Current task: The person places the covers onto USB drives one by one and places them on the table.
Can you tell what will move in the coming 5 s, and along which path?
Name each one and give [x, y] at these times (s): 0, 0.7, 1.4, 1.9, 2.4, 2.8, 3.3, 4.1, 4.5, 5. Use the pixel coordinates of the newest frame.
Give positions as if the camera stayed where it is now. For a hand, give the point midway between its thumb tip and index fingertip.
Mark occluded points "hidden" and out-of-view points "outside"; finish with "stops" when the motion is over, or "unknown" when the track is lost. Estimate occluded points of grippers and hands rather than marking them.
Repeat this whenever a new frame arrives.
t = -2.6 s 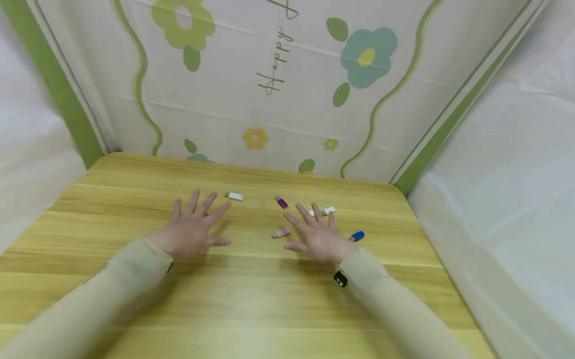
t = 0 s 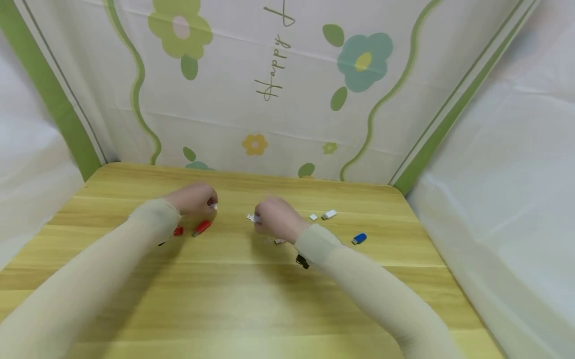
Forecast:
white rectangular USB drive: [254, 218] [284, 258] [287, 284] [284, 289] [282, 289] [283, 291] [282, 290] [281, 288] [280, 288] [276, 286]
white USB cap: [215, 206] [239, 249] [255, 284] [264, 290] [264, 290] [267, 291] [269, 290] [267, 288] stops
left hand: [209, 213] [234, 255] [254, 289] [263, 295] [263, 294] [266, 296] [268, 295] [264, 296] stops
right hand: [259, 227] [283, 262] [285, 289] [283, 294] [281, 295] [279, 296] [279, 294] [276, 294] [274, 294] [271, 292]

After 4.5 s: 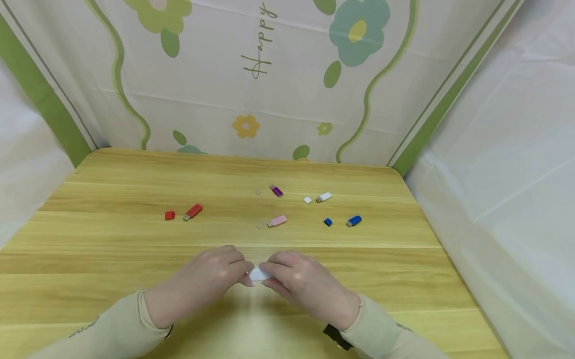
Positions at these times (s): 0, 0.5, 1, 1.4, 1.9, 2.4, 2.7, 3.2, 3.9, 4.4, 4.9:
white rectangular USB drive: [264, 274] [261, 273] [254, 246] [242, 208] [228, 182] [226, 182] stops
white USB cap: [253, 274] [250, 273] [244, 246] [234, 209] [223, 183] [220, 183] stops
left hand: [250, 281] [246, 279] [240, 252] [229, 215] [220, 189] [216, 186] [216, 186] [215, 184] [213, 183] [212, 187] [213, 189]
right hand: [261, 280] [258, 278] [250, 251] [238, 212] [228, 186] [224, 186] [221, 186] [222, 184] [224, 183] [223, 185] [227, 183]

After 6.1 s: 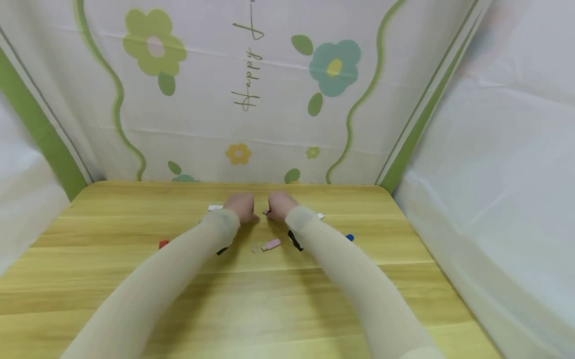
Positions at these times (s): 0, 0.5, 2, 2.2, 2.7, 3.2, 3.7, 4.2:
purple USB drive: [269, 213] [269, 213] [280, 222] [282, 233] [282, 267] [275, 288] [271, 303] [267, 310]
clear USB cap: hidden hidden [250, 221] [243, 231] [229, 267] [234, 288] [240, 309] [243, 311]
left hand: [252, 220] [253, 223] [247, 226] [238, 237] [225, 273] [229, 295] [232, 312] [235, 316]
right hand: [270, 216] [272, 216] [282, 229] [282, 240] [280, 273] [274, 294] [270, 309] [267, 317]

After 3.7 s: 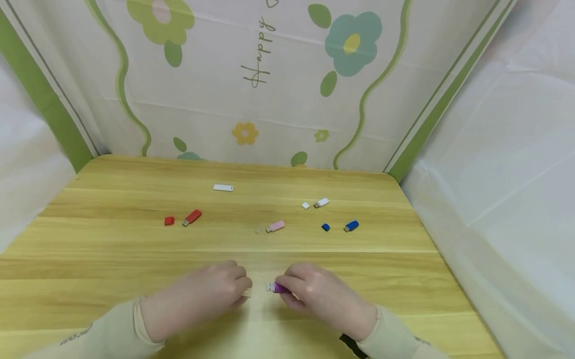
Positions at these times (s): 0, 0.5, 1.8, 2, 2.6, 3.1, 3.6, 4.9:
purple USB drive: [279, 288] [274, 295] [273, 285] [275, 282] [274, 274] [271, 266] [270, 264] [270, 260]
clear USB cap: [247, 293] [250, 295] [256, 284] [258, 281] [262, 274] [260, 266] [260, 265] [260, 260]
left hand: [239, 296] [242, 299] [255, 291] [257, 289] [260, 279] [259, 273] [260, 270] [260, 266]
right hand: [277, 294] [274, 302] [272, 291] [273, 288] [271, 281] [267, 272] [265, 270] [266, 265]

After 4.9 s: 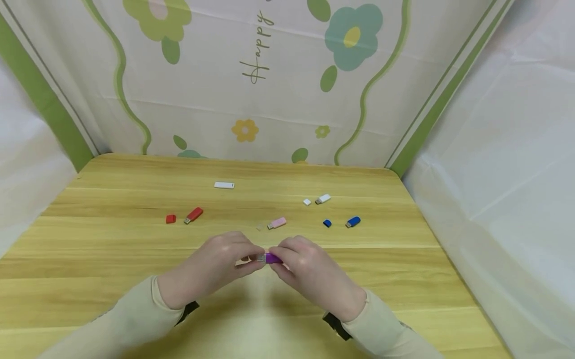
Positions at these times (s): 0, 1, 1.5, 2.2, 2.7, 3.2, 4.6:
purple USB drive: [271, 258] [268, 254] [267, 223] [262, 185] [258, 185] stops
clear USB cap: [261, 258] [259, 255] [258, 223] [256, 185] [253, 186] [253, 189] hidden
left hand: [261, 264] [259, 260] [257, 231] [254, 191] [250, 190] stops
right hand: [268, 263] [267, 259] [265, 229] [260, 191] [257, 190] stops

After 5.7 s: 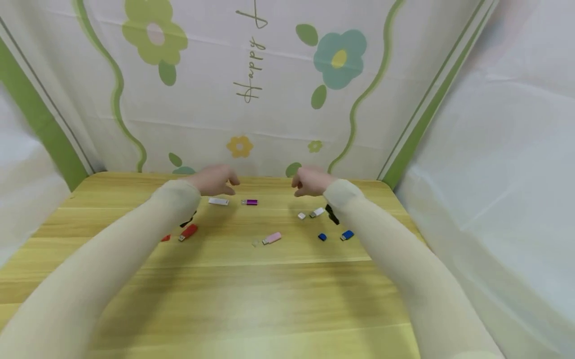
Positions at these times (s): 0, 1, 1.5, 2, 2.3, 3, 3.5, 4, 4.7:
short white USB drive: [317, 212] [317, 212] [317, 212] [317, 212] [317, 212] [318, 211] [316, 213] [323, 216] [317, 233]
small white USB cap: [302, 215] [302, 215] [302, 215] [302, 215] [302, 215] [304, 213] [303, 211] [295, 212] [246, 239]
left hand: [234, 192] [221, 246] [257, 262] [285, 250] [296, 232] [303, 218] [302, 216] [295, 217] [245, 246]
right hand: [294, 193] [319, 241] [325, 244] [330, 237] [328, 228] [317, 212] [318, 216] [325, 221] [318, 239]

